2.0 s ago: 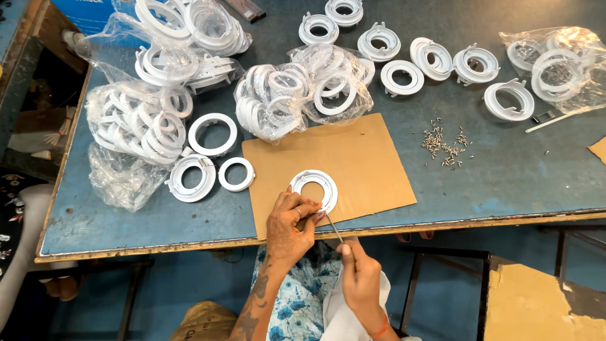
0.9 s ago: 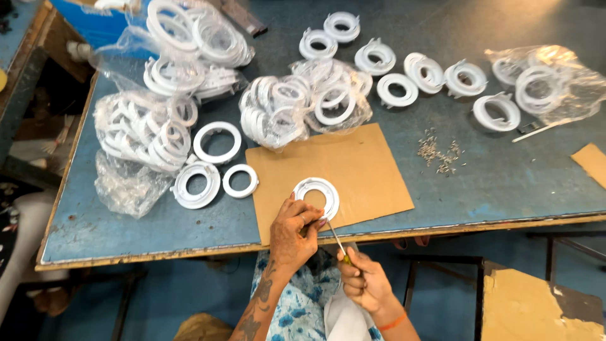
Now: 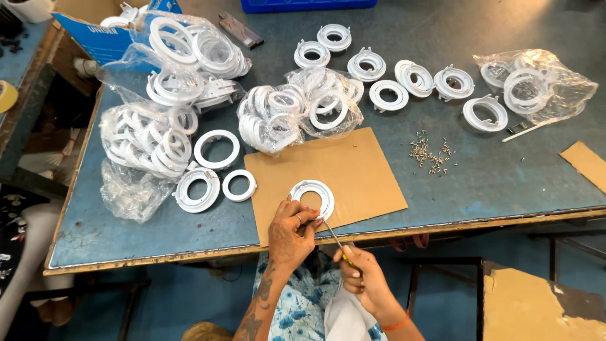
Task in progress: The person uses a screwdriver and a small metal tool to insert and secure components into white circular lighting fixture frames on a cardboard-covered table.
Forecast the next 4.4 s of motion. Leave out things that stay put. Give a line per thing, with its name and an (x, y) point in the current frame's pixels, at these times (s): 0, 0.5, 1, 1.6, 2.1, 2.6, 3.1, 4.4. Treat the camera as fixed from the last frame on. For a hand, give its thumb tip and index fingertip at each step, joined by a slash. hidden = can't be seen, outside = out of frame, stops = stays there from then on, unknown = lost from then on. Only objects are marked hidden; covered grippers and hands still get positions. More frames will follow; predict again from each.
right hand: (348, 250)/(340, 259) (341, 249)/(341, 246) (342, 250)/(335, 255) (346, 248)/(339, 260) (340, 249)/(342, 246) (346, 248)/(340, 259) (342, 248)/(341, 250) (348, 248)/(343, 259)

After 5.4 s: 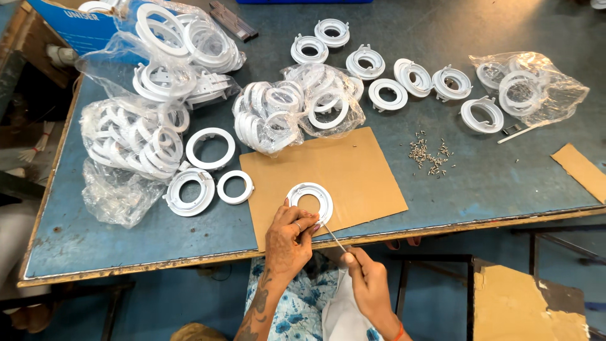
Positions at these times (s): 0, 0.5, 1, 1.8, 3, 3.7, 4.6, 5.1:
yellow-handled screwdriver: (345, 251) (340, 254) (341, 249) (337, 260) (352, 267) (380, 262) (362, 259) (359, 260)
left hand: (313, 226)/(318, 216) (314, 228)/(317, 219) (313, 225)/(317, 216) (312, 230)/(317, 220) (313, 232)/(318, 221) (294, 216)/(304, 180) (319, 228)/(320, 216) (323, 231)/(326, 222)
right hand: (348, 255)/(344, 256) (343, 260)/(338, 263) (346, 254)/(345, 256) (340, 266)/(336, 266) (357, 273)/(348, 274) (386, 269)/(374, 267) (364, 267)/(364, 253) (359, 265)/(357, 251)

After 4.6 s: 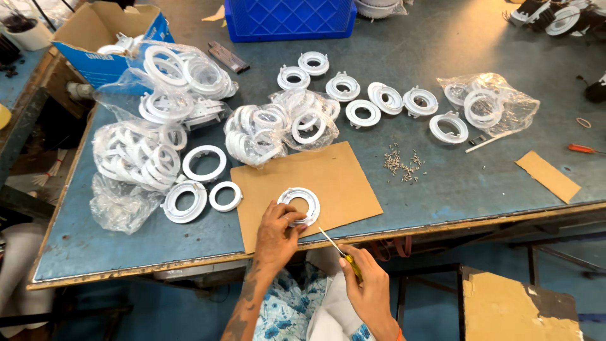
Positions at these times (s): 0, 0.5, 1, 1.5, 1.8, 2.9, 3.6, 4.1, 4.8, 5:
right hand: (342, 259)/(343, 247) (338, 258)/(337, 246) (338, 257)/(337, 245) (337, 259)/(335, 249) (346, 252)/(334, 260) (334, 262)/(333, 261) (340, 258)/(330, 267) (337, 261)/(339, 254) (340, 260)/(330, 266) (334, 262)/(336, 256)

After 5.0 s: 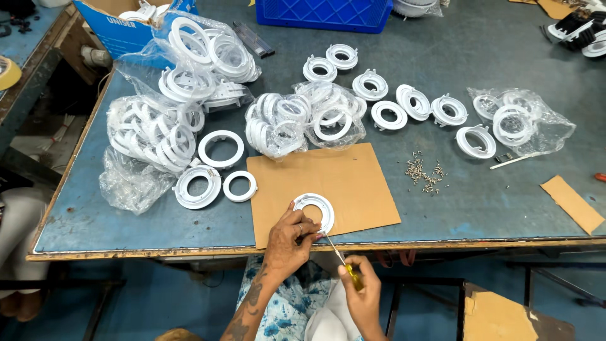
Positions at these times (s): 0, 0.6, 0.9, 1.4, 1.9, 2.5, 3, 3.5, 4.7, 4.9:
white circular light fixture frame: (312, 215) (315, 207) (313, 208) (313, 212) (313, 209) (312, 209) (312, 209) (311, 206) (321, 201) (320, 201)
yellow-handled screwdriver: (345, 263) (337, 260) (342, 258) (344, 258) (343, 259) (343, 256) (338, 261) (378, 237) (346, 197) (347, 196)
left hand: (316, 234)/(320, 225) (315, 229)/(321, 220) (315, 229)/(321, 221) (316, 232)/(321, 224) (315, 228)/(319, 222) (316, 230)/(321, 222) (317, 230)/(321, 222) (303, 216)/(305, 216) (308, 206)/(308, 189) (307, 206)/(307, 189)
right hand: (343, 267)/(345, 261) (347, 258)/(336, 268) (345, 263)/(338, 261) (346, 263)/(347, 255) (350, 256)/(342, 266) (346, 260)/(345, 256) (346, 257)/(339, 268) (366, 242)/(369, 239) (335, 202)/(334, 198) (337, 202)/(334, 198)

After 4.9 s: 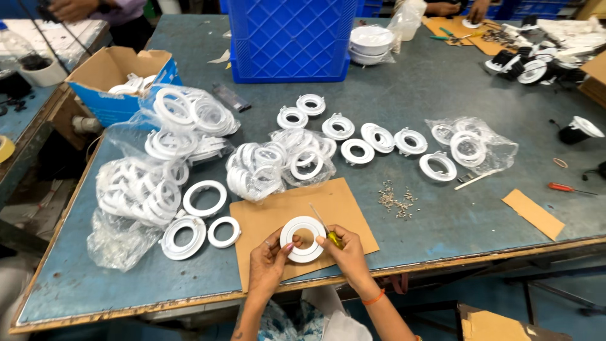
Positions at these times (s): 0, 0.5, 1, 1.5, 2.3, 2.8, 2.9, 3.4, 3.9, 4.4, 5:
white circular light fixture frame: (303, 239) (340, 210) (355, 208) (308, 236) (294, 235) (298, 236) (298, 236) (300, 233) (293, 227) (292, 227) (299, 234)
yellow-handled screwdriver: (328, 231) (361, 222) (371, 228) (312, 261) (324, 255) (324, 215) (321, 217) (326, 221) (324, 223) (319, 227) (311, 249)
left hand: (291, 245)/(291, 228) (295, 251)/(293, 231) (296, 249)/(296, 234) (292, 247)/(295, 234) (295, 247)/(290, 229) (283, 238)/(276, 216) (282, 237)/(280, 218) (281, 234)/(285, 219) (291, 248)/(277, 215) (299, 251)/(285, 220) (277, 255)/(275, 241)
right hand: (318, 238)/(316, 234) (351, 227)/(351, 216) (360, 230)/(366, 216) (310, 263)/(307, 246) (313, 254)/(314, 238) (323, 221)/(316, 211) (320, 225)/(316, 212) (319, 230)/(318, 214) (318, 231)/(316, 218) (312, 236)/(312, 227) (316, 256)/(303, 237)

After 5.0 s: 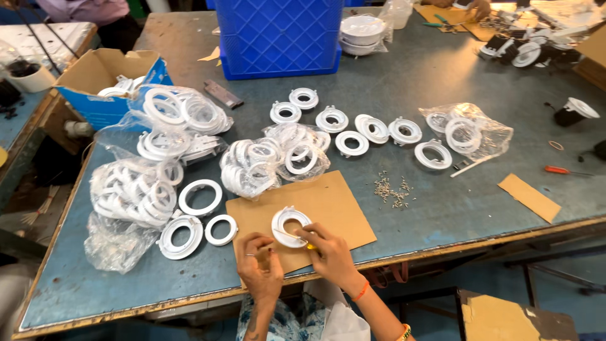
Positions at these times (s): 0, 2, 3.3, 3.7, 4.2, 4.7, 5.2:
white circular light fixture frame: (292, 227) (280, 230) (294, 231) (285, 230) (289, 232) stops
yellow-handled screwdriver: (305, 242) (329, 281) (339, 282) (326, 274) (328, 276) (327, 276) (326, 280)
left hand: (270, 250)/(268, 236) (283, 250)/(283, 240) (297, 244)/(296, 235) (292, 249)/(294, 237) (293, 251)/(295, 240) stops
right hand: (310, 249)/(296, 230) (328, 281)/(325, 284) (341, 289)/(340, 281) (326, 281)/(324, 267) (328, 279)/(322, 274) (331, 280)/(322, 275) (338, 280)/(319, 279)

